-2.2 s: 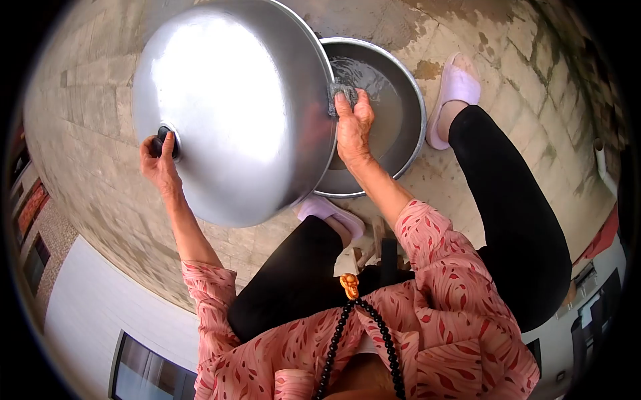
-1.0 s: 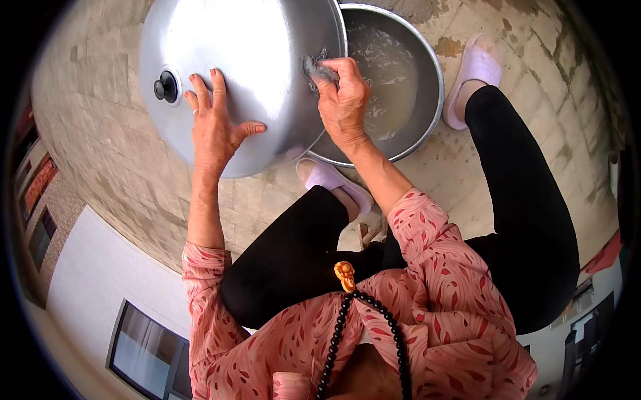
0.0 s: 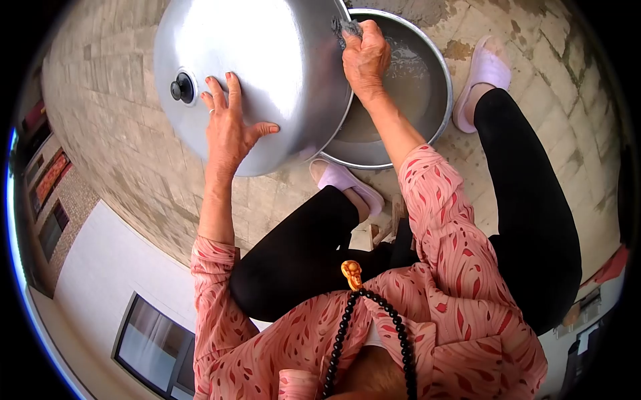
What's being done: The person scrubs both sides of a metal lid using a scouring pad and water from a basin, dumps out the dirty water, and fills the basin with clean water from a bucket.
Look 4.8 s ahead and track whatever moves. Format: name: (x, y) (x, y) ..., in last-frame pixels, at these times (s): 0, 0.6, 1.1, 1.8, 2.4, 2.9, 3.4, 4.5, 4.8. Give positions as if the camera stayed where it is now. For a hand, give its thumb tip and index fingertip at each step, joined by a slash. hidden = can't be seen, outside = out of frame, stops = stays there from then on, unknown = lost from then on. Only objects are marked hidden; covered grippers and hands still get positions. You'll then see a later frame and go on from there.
large domed metal lid with black knob: (254, 70) (253, 73) (252, 76) (256, 77) (254, 84) (251, 86) (251, 78) (258, 79) (256, 84)
gray scouring pad: (350, 30) (305, 18) (299, 23) (333, 79) (314, 86) (278, 60) hidden (396, 76) (361, 53)
right hand: (343, 32)/(352, 29) (317, 22)/(311, 11) (313, 25)/(305, 17) (332, 82)/(329, 72) (328, 83)/(314, 77) (291, 57)/(287, 60) (294, 13)/(291, 11) (395, 77)/(399, 70) (354, 61)/(358, 51)

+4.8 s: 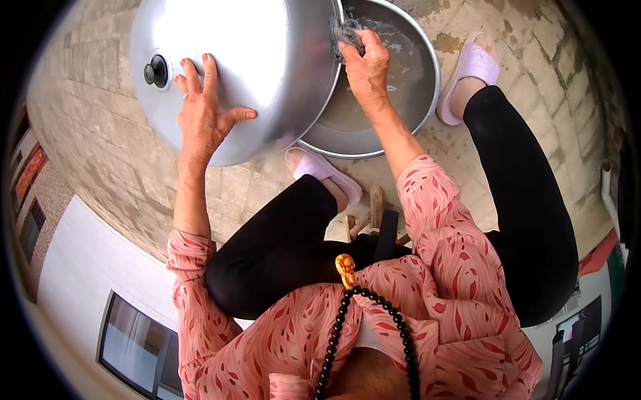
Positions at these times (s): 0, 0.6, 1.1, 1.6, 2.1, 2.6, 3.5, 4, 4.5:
gray scouring pad: (350, 37) (331, 104) (348, 6) (349, 52) (348, 96) (367, 36) (325, 12) (352, 44) (312, 36)
left hand: (255, 115)/(209, 55) (256, 116)/(209, 55) (254, 114)/(208, 54) (165, 93)/(143, 99) (162, 79)/(156, 80) (259, 136)/(209, 73) (254, 132)/(213, 72) stops
right hand: (341, 45)/(346, 35) (331, 109)/(330, 98) (340, 11)/(341, 1) (339, 56)/(344, 46) (344, 100)/(346, 88) (359, 39)/(366, 27) (319, 17)/(330, 10) (349, 50)/(355, 42) (314, 47)/(314, 31)

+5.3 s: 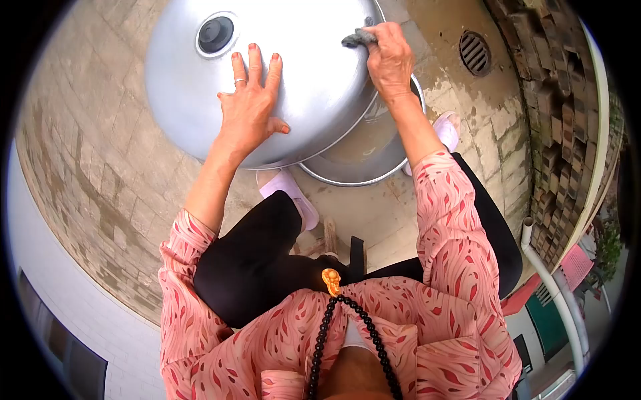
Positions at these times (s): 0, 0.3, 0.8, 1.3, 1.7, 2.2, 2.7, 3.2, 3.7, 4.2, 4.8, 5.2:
large domed metal lid with black knob: (264, 65) (261, 67) (253, 67) (250, 64) (246, 65) (242, 65) (237, 60) (237, 63) (242, 58) (250, 60) (251, 59) (244, 61)
gray scouring pad: (359, 38) (345, 58) (357, 38) (297, 65) (278, 45) (292, 19) (251, 7) outside (348, 44) (364, 21) (336, 32) (290, 2)
left hand: (280, 128)/(279, 60) (281, 124)/(278, 56) (281, 124)/(276, 56) (283, 123)/(273, 55) (282, 124)/(265, 59) (280, 127)/(256, 71) (281, 125)/(256, 70) (281, 129)/(258, 74) (281, 127)/(256, 69) stops
right hand: (373, 40)/(366, 33) (359, 60)/(352, 53) (363, 42)/(359, 34) (309, 66)/(302, 66) (289, 43)/(288, 43) (303, 15)/(303, 16) outside outside (360, 43)/(354, 35) (376, 29)/(369, 17) (351, 38)/(339, 29) outside

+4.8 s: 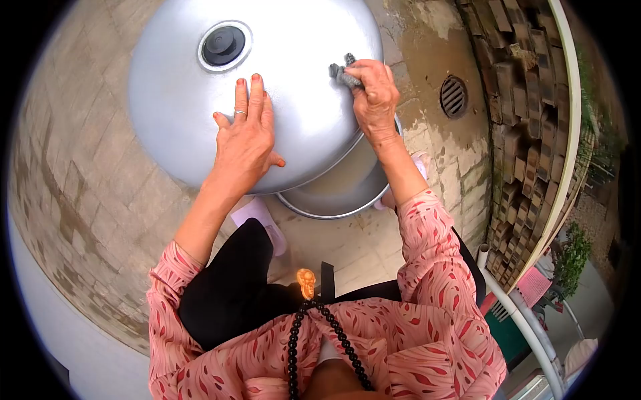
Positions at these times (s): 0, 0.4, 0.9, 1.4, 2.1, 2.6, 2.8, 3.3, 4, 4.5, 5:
large domed metal lid with black knob: (255, 84) (247, 84) (243, 88) (237, 92) (230, 88) (226, 87) (227, 87) (222, 85) (246, 85) (260, 82) (284, 86)
gray scouring pad: (346, 74) (308, 31) (248, 119) (310, 50) (262, 69) (255, 51) (250, 59) outside (400, 27) (393, 66) (380, 125)
left hand: (272, 161)/(263, 97) (272, 160)/(261, 96) (266, 171)/(238, 125) (267, 171)/(238, 121) (268, 172)/(239, 122) (269, 170)/(238, 123) (268, 173)/(238, 128) (269, 169)/(241, 127) (171, 150)/(147, 150) (150, 143)/(150, 139) (170, 102)/(148, 75)
right hand: (358, 82)/(351, 72) (320, 30)/(313, 26) (258, 115)/(250, 113) (318, 51)/(314, 48) (275, 64)/(266, 62) (266, 56)/(260, 52) (263, 56)/(254, 53) outside (390, 24)/(395, 26) (392, 63)/(389, 68) (379, 123)/(379, 122)

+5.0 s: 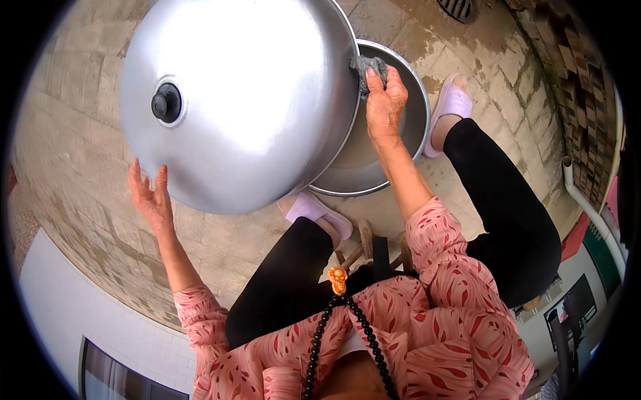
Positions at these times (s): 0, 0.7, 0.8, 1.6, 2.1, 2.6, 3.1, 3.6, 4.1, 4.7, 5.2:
large domed metal lid with black knob: (240, 98) (261, 88) (261, 87) (253, 96) (242, 103) (226, 110) (217, 116) (209, 118) (210, 113) (241, 126) (251, 117)
gray scouring pad: (370, 72) (349, 93) (340, 94) (365, 68) (298, 131) (286, 121) (256, 57) (230, 24) (200, 84) (310, 113) (360, 51)
left hand: (167, 166)/(139, 158) (270, 167)/(231, 94) (267, 168)/(230, 95) (269, 170)/(229, 95) (267, 167)/(228, 94) (265, 163)/(226, 99) (266, 165)/(223, 103) (264, 169)/(215, 110) (264, 167)/(216, 109) (262, 156)/(221, 103) (269, 161)/(222, 103)
right hand: (365, 72)/(368, 69) (341, 94)/(354, 89) (340, 97)/(353, 93) (355, 70)/(361, 69) (314, 118)/(310, 119) (298, 107)/(293, 112) (267, 45)/(262, 48) (242, 20)/(234, 21) (210, 55)/(206, 62) (320, 110)/(312, 103) (359, 51)/(365, 46)

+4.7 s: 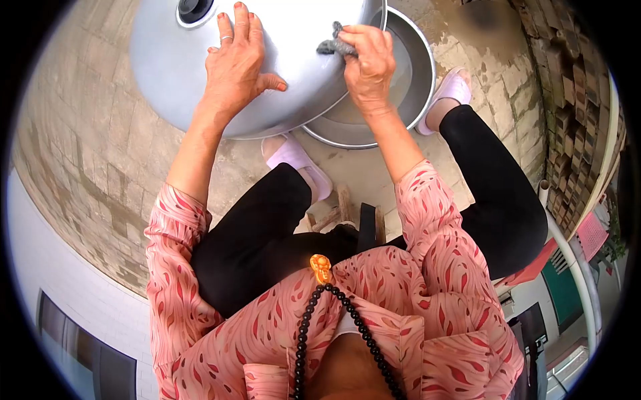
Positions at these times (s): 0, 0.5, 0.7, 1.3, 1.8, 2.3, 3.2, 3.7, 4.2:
large domed metal lid with black knob: (258, 46) (275, 37) (276, 40) (281, 39) (281, 48) (280, 50) (280, 55) (285, 37) (288, 30)
gray scouring pad: (338, 44) (387, 16) (372, 69) (373, 68) (363, 87) (366, 79) (374, 53) (383, 28) (394, 43)
left hand: (269, 82)/(248, 18) (277, 85)/(253, 15) (277, 86)/(253, 16) (279, 88)/(252, 16) (280, 90)/(254, 16) (282, 89)/(254, 17) (280, 88)/(256, 14) stops
right hand: (345, 46)/(343, 35) (387, 16)/(393, 14) (365, 70)/(372, 67) (372, 62)/(376, 58) (357, 81)/(363, 80) (361, 76)/(368, 74) (377, 45)/(382, 48) (390, 20)/(394, 22) (385, 36)/(387, 37)

